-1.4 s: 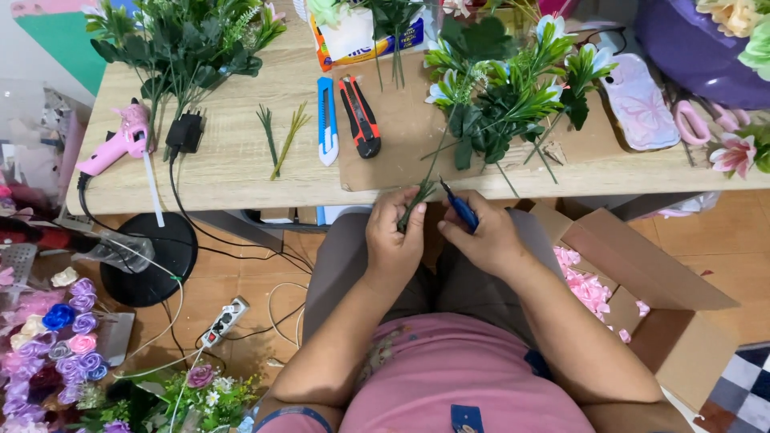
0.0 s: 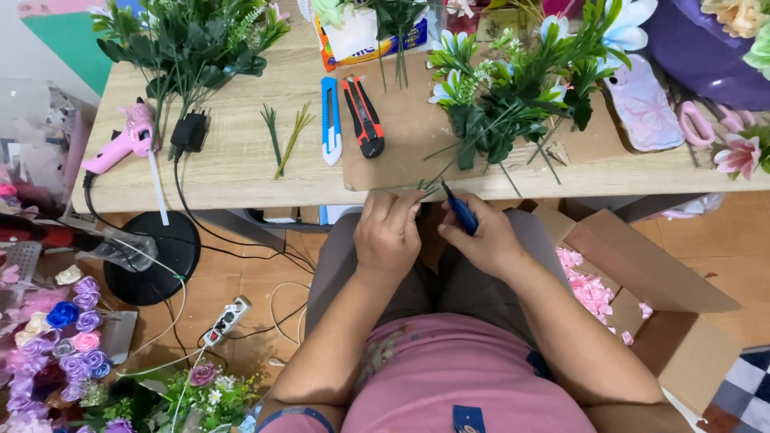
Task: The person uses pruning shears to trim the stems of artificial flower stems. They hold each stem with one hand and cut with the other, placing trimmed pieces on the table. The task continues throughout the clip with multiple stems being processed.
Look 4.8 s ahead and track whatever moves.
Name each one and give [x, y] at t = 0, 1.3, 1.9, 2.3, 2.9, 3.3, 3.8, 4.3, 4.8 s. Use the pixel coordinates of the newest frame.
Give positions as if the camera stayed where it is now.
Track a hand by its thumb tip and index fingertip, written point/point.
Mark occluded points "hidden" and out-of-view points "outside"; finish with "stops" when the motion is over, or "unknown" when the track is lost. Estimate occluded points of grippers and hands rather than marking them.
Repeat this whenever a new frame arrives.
blue-handled pruning shears: [461, 210] [452, 168] [452, 160] [452, 159] [463, 166] [466, 170] [474, 187] stops
green artificial flower stem bunch: [423, 192] [431, 165] [433, 153] [432, 153] [431, 160] [429, 159] [432, 171] [433, 181] [432, 179]
left hand: [415, 202]/[422, 194] [463, 179]/[450, 161] [454, 161]/[447, 161] [442, 160]/[444, 160] [433, 174]/[428, 167] [417, 166]/[433, 169] [429, 180]/[428, 164] [432, 186]/[429, 172] [429, 188]/[427, 174]
right hand: [444, 229]/[446, 208] [444, 180]/[447, 191] [435, 188]/[443, 196] [440, 186]/[443, 191] [442, 190]/[449, 188] [448, 193]/[450, 185] [449, 211]/[452, 188] [450, 213]/[454, 183] [449, 211]/[455, 181]

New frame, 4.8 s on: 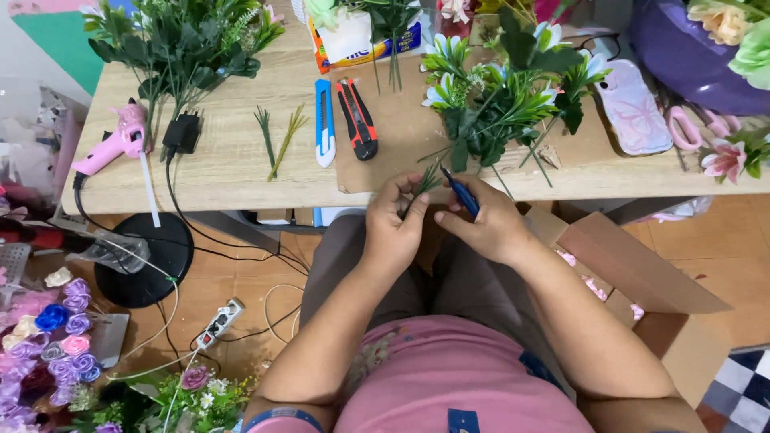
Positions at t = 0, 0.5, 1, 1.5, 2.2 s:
blue-handled pruning shears: [462, 195] [462, 197] [460, 199] [457, 199] [439, 194]
left hand: [421, 193]/[419, 179] [424, 197]/[422, 183] [422, 198]/[419, 184] [423, 199]/[422, 186] [451, 199]/[432, 189]
right hand: [441, 216]/[447, 186] [440, 219]/[444, 190] [439, 219]/[444, 200] [438, 224]/[444, 199] [421, 212]/[428, 221]

